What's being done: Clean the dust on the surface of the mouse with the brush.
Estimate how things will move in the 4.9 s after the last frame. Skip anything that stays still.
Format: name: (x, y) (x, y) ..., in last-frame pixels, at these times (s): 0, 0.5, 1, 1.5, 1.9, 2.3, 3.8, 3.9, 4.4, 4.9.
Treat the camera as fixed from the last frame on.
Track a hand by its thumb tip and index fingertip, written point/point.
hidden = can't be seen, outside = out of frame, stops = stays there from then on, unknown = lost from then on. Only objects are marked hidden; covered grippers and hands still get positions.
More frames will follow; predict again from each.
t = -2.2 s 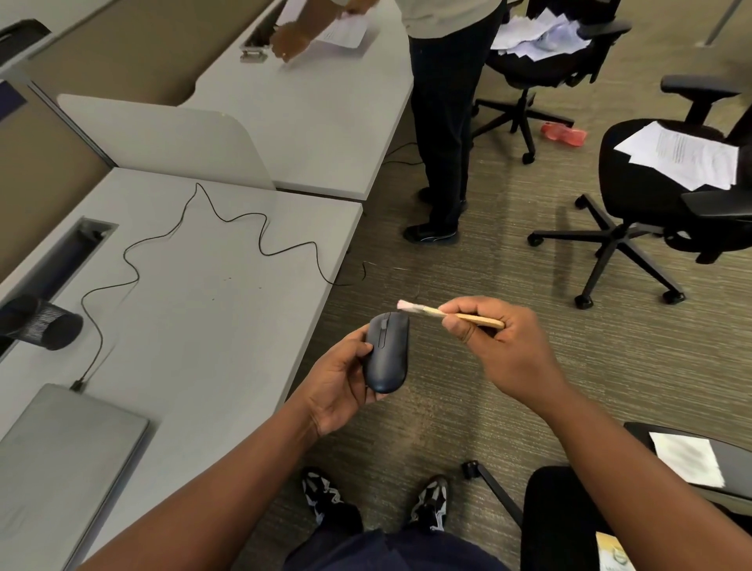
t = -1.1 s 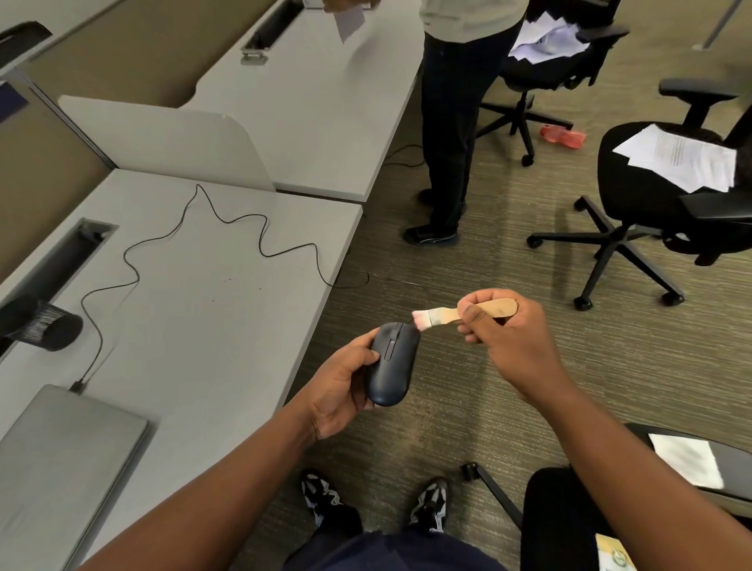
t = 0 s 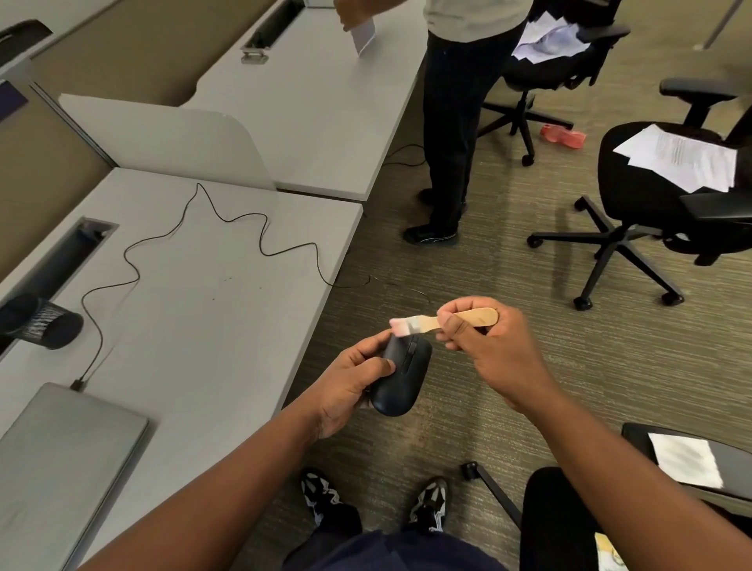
black wired computer mouse: (401, 374) (392, 365) (387, 355) (385, 345) (381, 348) (384, 351) (382, 349) (382, 350) (384, 349) (377, 345)
small wooden-handled brush: (444, 321) (448, 341) (455, 337) (440, 354) (460, 330) (441, 342) (427, 353) (425, 366) (452, 312) (424, 356)
left hand: (393, 364)/(405, 331) (381, 355)/(393, 328) (377, 348)/(381, 329) (376, 340)/(378, 327) (370, 347)/(386, 335) (382, 339)/(401, 346) (379, 337)/(396, 343) (379, 336)/(396, 344) (381, 335)/(398, 342) (374, 333)/(392, 340)
right hand: (442, 316)/(441, 316) (447, 329)/(443, 334) (451, 329)/(447, 332) (438, 348)/(436, 355) (454, 330)/(455, 331) (438, 339)/(438, 341) (424, 356)/(425, 360) (422, 362)/(423, 366) (449, 312)/(445, 317) (419, 356)/(420, 360)

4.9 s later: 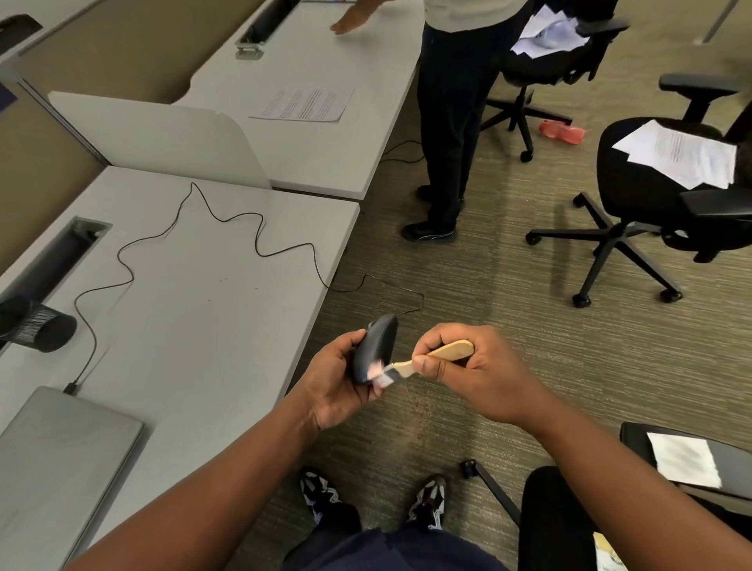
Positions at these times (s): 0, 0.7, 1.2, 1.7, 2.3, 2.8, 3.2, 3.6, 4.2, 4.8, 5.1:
black wired computer mouse: (374, 348) (378, 349) (379, 346) (379, 354) (380, 334) (379, 327) (389, 325) (382, 329) (387, 323) stops
small wooden-handled brush: (421, 361) (432, 333) (426, 349) (432, 334) (437, 352) (463, 328) (412, 358) (448, 323) (421, 346) (408, 360) (421, 351)
left hand: (370, 336)/(389, 343) (375, 332)/(392, 339) (373, 335)/(389, 343) (375, 336)/(391, 342) (373, 327)/(376, 327) (369, 326)/(369, 327) (379, 322)/(387, 332) (374, 324)/(381, 330) (375, 320)/(385, 329) stops
right hand: (416, 361)/(417, 366) (428, 334)/(424, 339) (425, 341)/(426, 346) (428, 336)/(425, 340) (433, 347)/(434, 352) (459, 326)/(457, 329) (410, 361)/(402, 354) (446, 323)/(439, 314) (422, 343)/(413, 339) (406, 362)/(398, 360) (417, 353)/(409, 349)

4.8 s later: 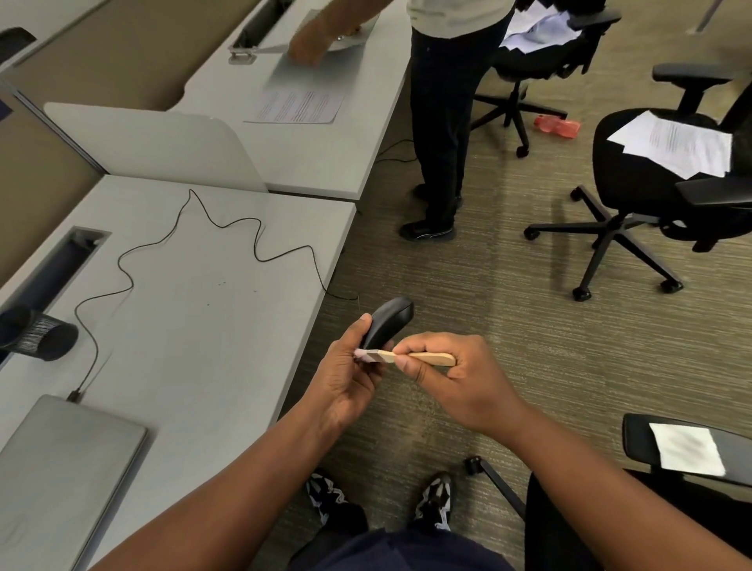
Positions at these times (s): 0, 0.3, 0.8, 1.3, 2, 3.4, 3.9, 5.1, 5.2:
black wired computer mouse: (387, 323) (387, 325) (386, 332) (382, 337) (372, 339) (391, 345) (397, 338) (388, 341) (389, 343)
small wooden-handled brush: (405, 357) (418, 347) (458, 314) (466, 312) (457, 323) (471, 305) (454, 311) (457, 321) (463, 323)
left hand: (372, 320)/(383, 330) (376, 322)/(387, 330) (377, 329)/(385, 336) (369, 333)/(381, 339) (366, 331)/(378, 331) (385, 333)/(394, 325) (402, 355)/(405, 321) (397, 356)/(404, 323) (395, 358)/(403, 325)
right hand: (403, 359)/(395, 357) (414, 349)/(406, 346) (455, 315)/(448, 314) (464, 307)/(461, 304) (462, 320)/(455, 315) (467, 302)/(468, 297) (452, 318)/(448, 315) (456, 330)/(451, 327) (465, 333)/(462, 331)

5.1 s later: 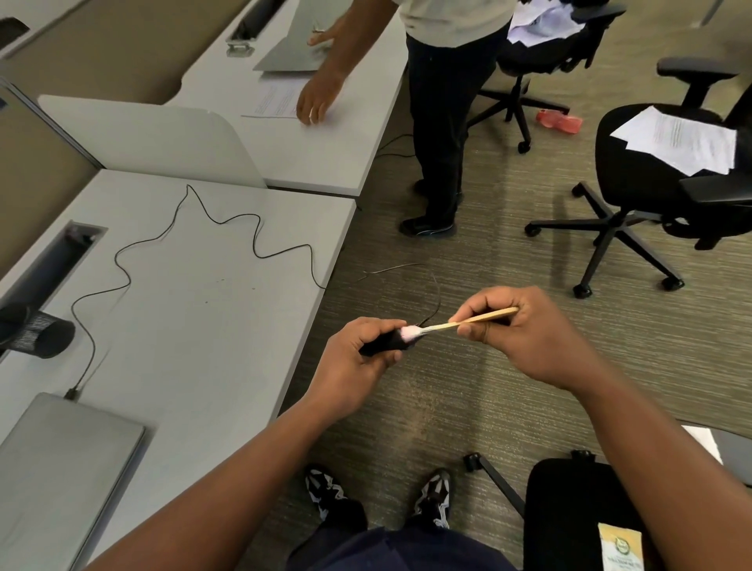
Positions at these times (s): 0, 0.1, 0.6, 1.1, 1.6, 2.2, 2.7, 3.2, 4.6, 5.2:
small wooden-handled brush: (459, 323) (466, 324) (468, 327) (469, 330) (476, 327) (463, 329) (472, 319) (473, 315) (474, 314) (460, 313)
left hand: (398, 356)/(405, 323) (396, 359)/(404, 325) (395, 361)/(402, 328) (395, 355)/(403, 321) (393, 360)/(401, 327) (392, 353)/(397, 320) (389, 355)/(394, 322) (393, 356)/(400, 324) (389, 355)/(399, 325) (368, 320)/(391, 310)
right hand: (458, 331)/(454, 328) (467, 334)/(465, 333) (468, 336)/(464, 336) (467, 337)/(464, 336) (472, 335)/(470, 336) (461, 340)/(458, 338) (469, 329)/(467, 328) (471, 324)/(468, 321) (474, 325)/(471, 315) (460, 325)/(457, 315)

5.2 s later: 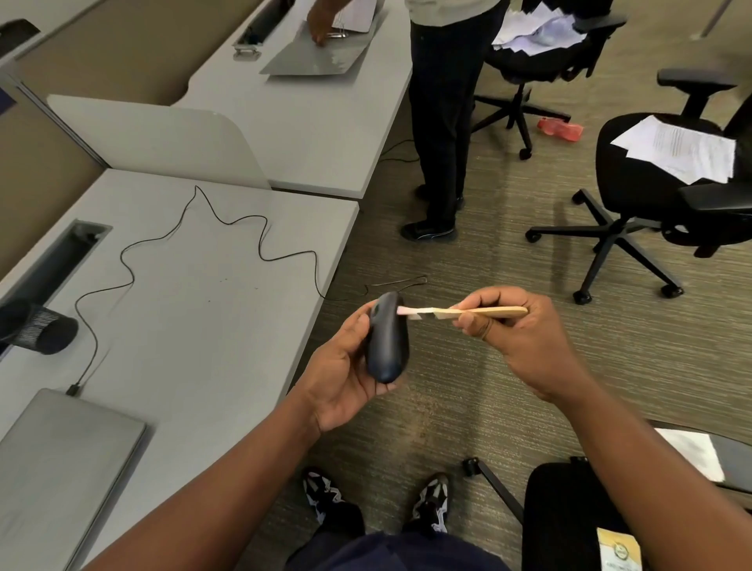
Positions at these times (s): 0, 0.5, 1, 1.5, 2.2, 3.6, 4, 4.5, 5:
black wired computer mouse: (387, 338) (375, 338) (373, 338) (363, 328) (377, 340) (366, 340) stops
small wooden-handled brush: (462, 312) (443, 311) (439, 311) (430, 357) (435, 308) (455, 319) (454, 327) (463, 307) (458, 318)
left hand: (371, 319)/(393, 310) (381, 317)/(407, 320) (375, 314)/(404, 325) (361, 305)/(396, 317) (375, 314)/(416, 328) (370, 319)/(407, 326) stops
right hand: (462, 325)/(459, 314) (437, 325)/(432, 314) (436, 323)/(428, 311) (430, 361)/(419, 353) (435, 314)/(431, 308) (450, 319)/(447, 319) (448, 324)/(446, 328) (458, 309)/(454, 306) (453, 316)/(451, 316)

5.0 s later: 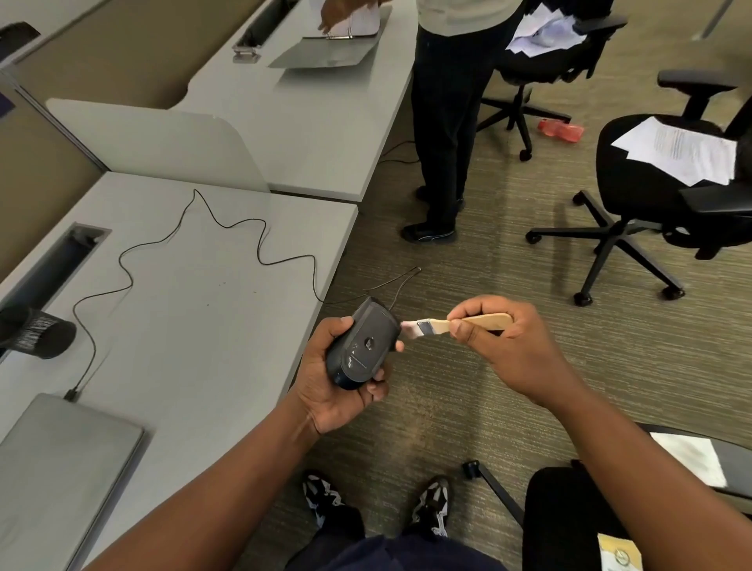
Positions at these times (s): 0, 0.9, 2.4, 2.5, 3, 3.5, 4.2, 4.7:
black wired computer mouse: (362, 344) (379, 351) (375, 318) (376, 316) (373, 315) (361, 319) (351, 303) (353, 304)
small wooden-handled brush: (456, 325) (447, 308) (422, 354) (429, 348) (448, 313) (411, 291) (365, 236) (365, 236)
left hand: (366, 326)/(400, 333) (383, 330)/(404, 340) (364, 310)/(377, 307) (366, 309)/(368, 304) (372, 310)/(354, 293) (354, 313)/(344, 291) (355, 323)/(332, 277) (358, 328)/(328, 273)
right hand: (451, 323)/(448, 322) (444, 306)/(441, 306) (423, 363)/(413, 357) (430, 354)/(422, 350) (442, 320)/(438, 319) (408, 294)/(404, 294) (364, 239)/(363, 235) (364, 234)/(362, 233)

